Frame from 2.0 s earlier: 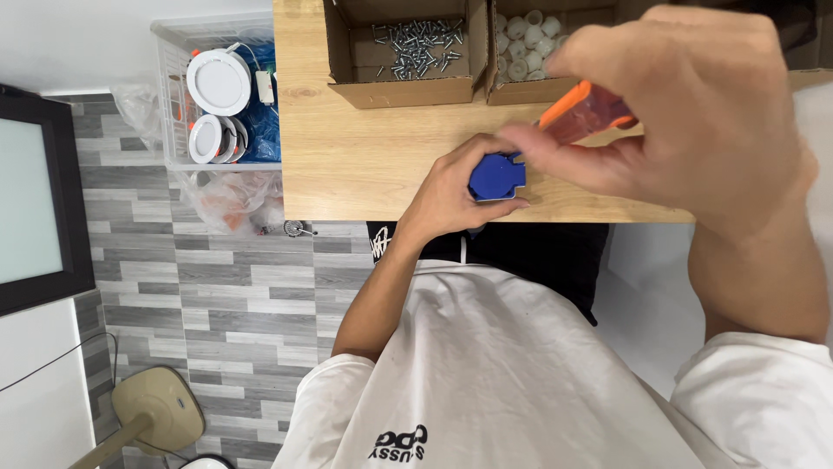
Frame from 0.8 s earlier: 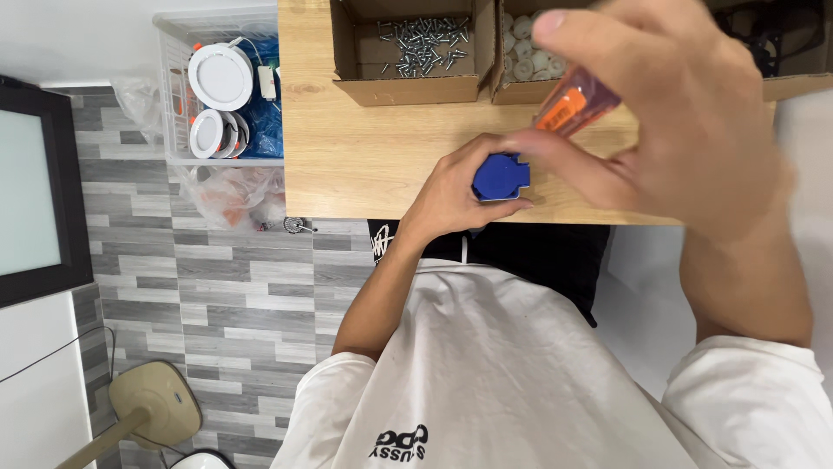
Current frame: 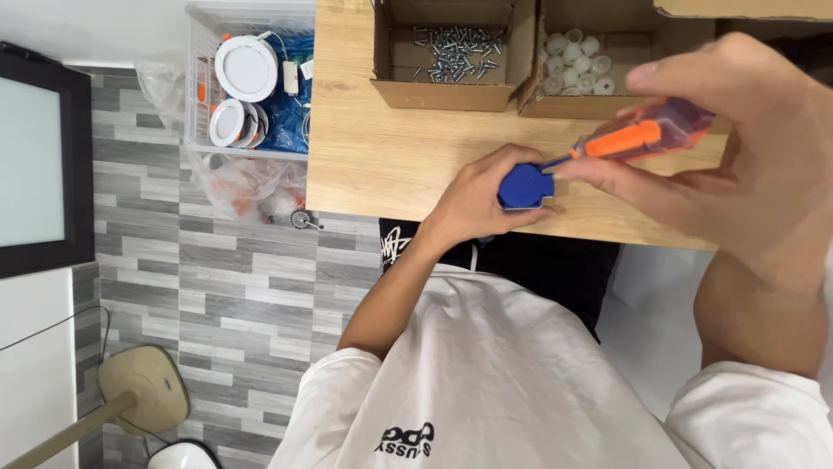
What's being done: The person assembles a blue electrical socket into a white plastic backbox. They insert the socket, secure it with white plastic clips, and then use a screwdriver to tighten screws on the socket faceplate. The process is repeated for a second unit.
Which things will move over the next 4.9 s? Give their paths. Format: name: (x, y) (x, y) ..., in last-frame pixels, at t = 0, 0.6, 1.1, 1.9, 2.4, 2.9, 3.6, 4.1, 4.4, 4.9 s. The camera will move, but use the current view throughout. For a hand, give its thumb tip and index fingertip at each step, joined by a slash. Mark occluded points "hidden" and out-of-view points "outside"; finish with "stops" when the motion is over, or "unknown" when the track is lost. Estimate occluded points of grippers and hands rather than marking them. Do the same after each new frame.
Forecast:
orange-handled screwdriver: (618, 141) (615, 160) (617, 159) (587, 24) (548, 14) (572, 11) (748, 102) (730, 172) (728, 188) (712, 216)
small silver screw: (540, 169) (520, 170) (519, 170) hidden hidden hidden (523, 186) stops
small silver screw: hidden hidden hidden hidden hidden hidden (518, 73) (492, 144) (486, 162) (494, 193)
left hand: (551, 214)/(543, 162) (549, 215)/(542, 163) (550, 212)/(543, 166) (552, 214)/(545, 164) (554, 214)/(547, 165) (553, 215)/(545, 165) (500, 149)/(487, 120) (501, 150)/(499, 137) (500, 168)/(493, 155) (493, 196)/(495, 186)
right hand: (563, 168)/(638, 80) (657, 156)/(629, 116) (588, 181)/(675, 104) (565, 17)/outside (531, 19)/outside (550, 14)/outside (814, 118)/(811, 83) (802, 199)/(796, 155) (794, 218)/(785, 167) (758, 234)/(764, 210)

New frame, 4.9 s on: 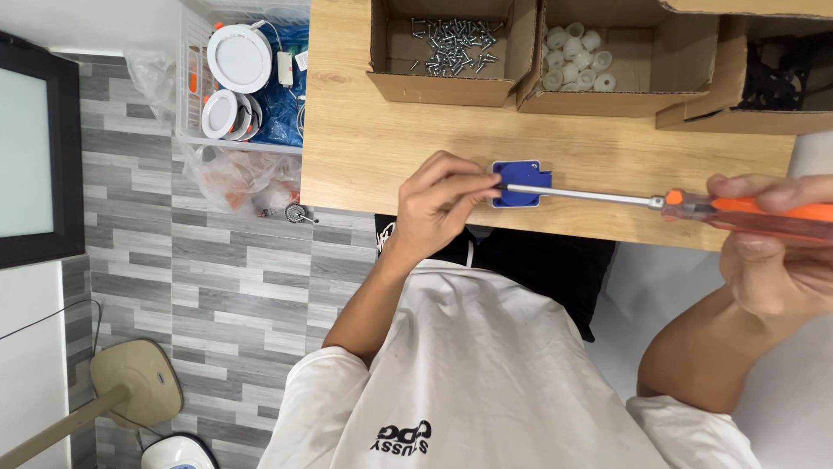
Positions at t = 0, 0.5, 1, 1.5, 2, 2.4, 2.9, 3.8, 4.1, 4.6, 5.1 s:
orange-handled screwdriver: (718, 211) (759, 212) (706, 173) (687, 169) (656, 169) (646, 165) (651, 183) (651, 181) (653, 193) (644, 171) (654, 172)
blue socket in white backbox: (518, 184) (523, 193) (519, 199) stops
small silver screw: (496, 186) (555, 206) (550, 189) (555, 188) (552, 189) (550, 189) (558, 189) (555, 190) stops
left hand: (496, 189)/(498, 178) (516, 214)/(547, 200) (529, 223)/(547, 179) (537, 227)/(546, 175) (539, 233)/(546, 179) stops
right hand: (766, 229)/(772, 205) (790, 215)/(829, 163) (684, 187)/(809, 111) (654, 184)/(804, 108) (676, 179)/(718, 102) (596, 174)/(660, 94) (670, 195)/(668, 113) (615, 206)/(656, 117) (647, 221)/(657, 138) (568, 197)/(672, 112) (621, 200)/(686, 102)

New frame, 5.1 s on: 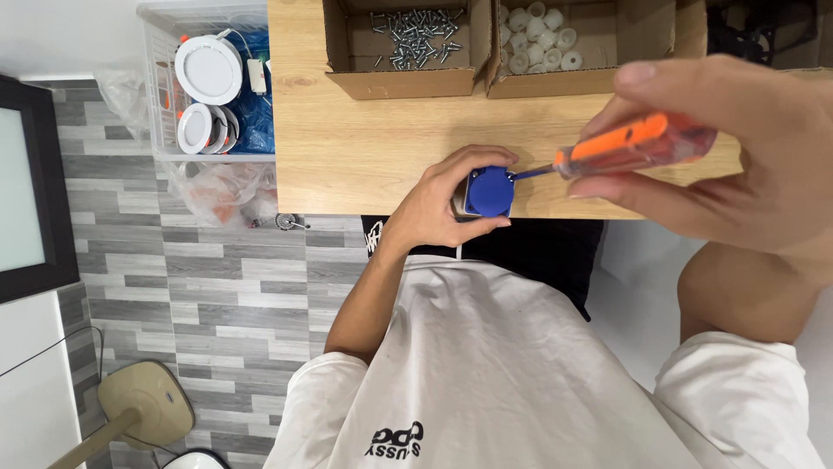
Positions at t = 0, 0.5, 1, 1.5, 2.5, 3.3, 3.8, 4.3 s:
orange-handled screwdriver: (609, 149) (604, 154) (598, 141) (599, 160) (591, 147) (592, 161) (597, 166) (604, 184)
right hand: (582, 180)/(629, 74) (588, 170)/(596, 94) (548, 151)/(604, 69) (611, 174)/(602, 83) (575, 176)/(613, 83) (620, 174)/(591, 99) (521, 181)/(579, 97) (618, 197)/(586, 211)

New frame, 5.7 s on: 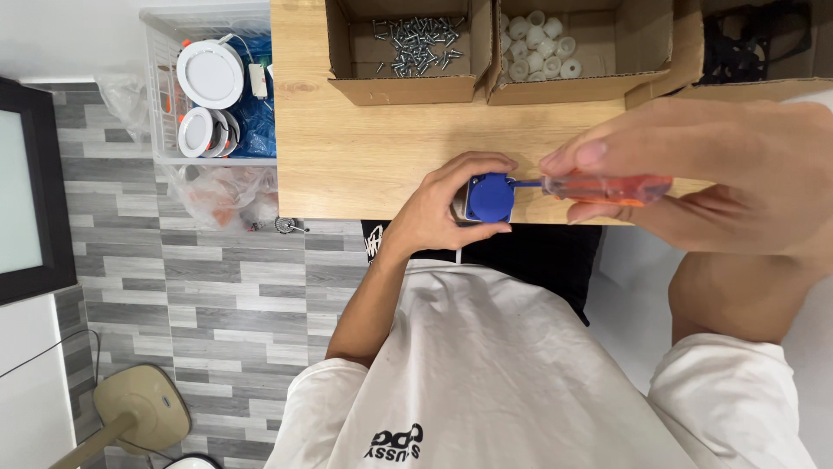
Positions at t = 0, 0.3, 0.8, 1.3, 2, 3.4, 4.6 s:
orange-handled screwdriver: (588, 189) (580, 194) (616, 198) (569, 41) (502, 25) (619, 187) (640, 211)
blue socket in white backbox: (489, 198) (487, 199) (485, 201) (479, 172) (478, 166) stops
small silver screw: (510, 182) (504, 182) (481, 158) stops
small silver screw: hidden hidden hidden hidden hidden (429, 169) (442, 204)
left hand: (512, 232)/(511, 169) (514, 232)/(505, 170) (517, 228)/(498, 171) (505, 200)/(488, 138) (503, 192)/(486, 133) (432, 174)/(429, 163) (436, 200)/(452, 194)
right hand: (611, 203)/(581, 157) (565, 232)/(579, 164) (582, 206)/(605, 165) (556, 50)/(630, 42) (491, 25)/(507, 6) (644, 195)/(702, 182) (657, 221)/(733, 205)

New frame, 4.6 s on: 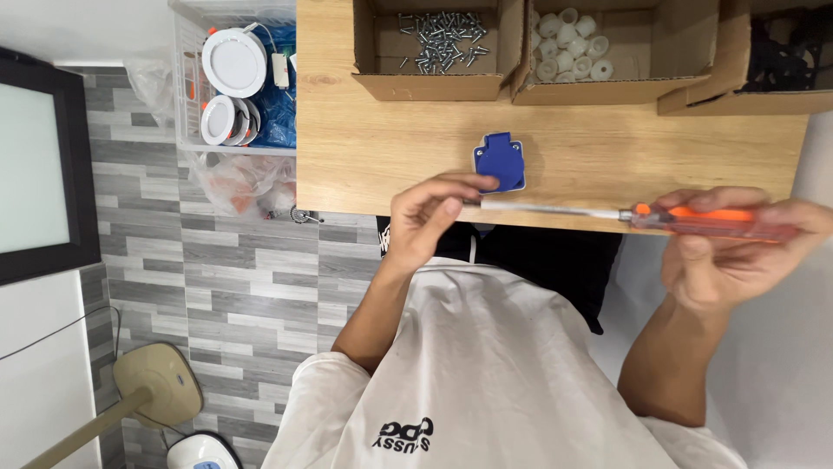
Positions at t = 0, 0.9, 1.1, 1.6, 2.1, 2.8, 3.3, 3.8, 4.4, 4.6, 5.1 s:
orange-handled screwdriver: (670, 220) (721, 148) (706, 134) (659, 131) (661, 125) (660, 111) (652, 123) (648, 103) (640, 125) (640, 118) (630, 107)
blue socket in white backbox: (500, 163) (514, 180) stops
small silver screw: (462, 203) (548, 172) (544, 165) (544, 168) (546, 169) (542, 170) stops
left hand: (456, 199)/(473, 193) (521, 204)/(515, 169) (523, 203)/(516, 170) (544, 224)/(538, 153) (551, 219)/(546, 165) (548, 220)/(541, 165) stops
right hand: (687, 232)/(774, 219) (729, 159)/(759, 109) (693, 155)/(774, 81) (648, 159)/(780, 34) (579, 125)/(676, 41) (591, 118)/(663, 20) (643, 137)/(654, 26) (574, 118)/(658, 15) (646, 149)/(655, 29) (605, 150)/(667, 23) (565, 115)/(660, 27)

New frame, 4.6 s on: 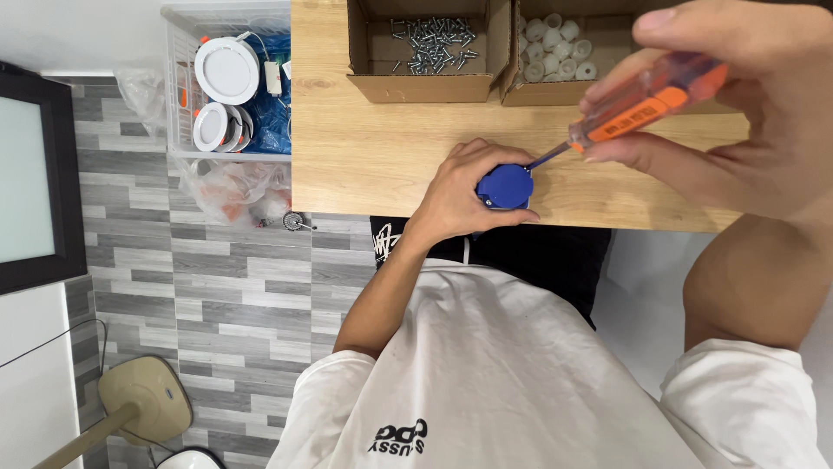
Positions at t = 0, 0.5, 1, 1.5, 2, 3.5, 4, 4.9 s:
orange-handled screwdriver: (622, 113) (613, 105) (617, 129) (625, 129) (621, 148) (620, 124) (611, 128) (609, 119)
right hand: (591, 146)/(643, 24) (553, 114)/(638, 30) (618, 156)/(632, 55) (539, 146)/(643, 52) (610, 172)/(602, 108) (549, 122)/(625, 55) (583, 159)/(606, 47) (571, 156)/(626, 48)

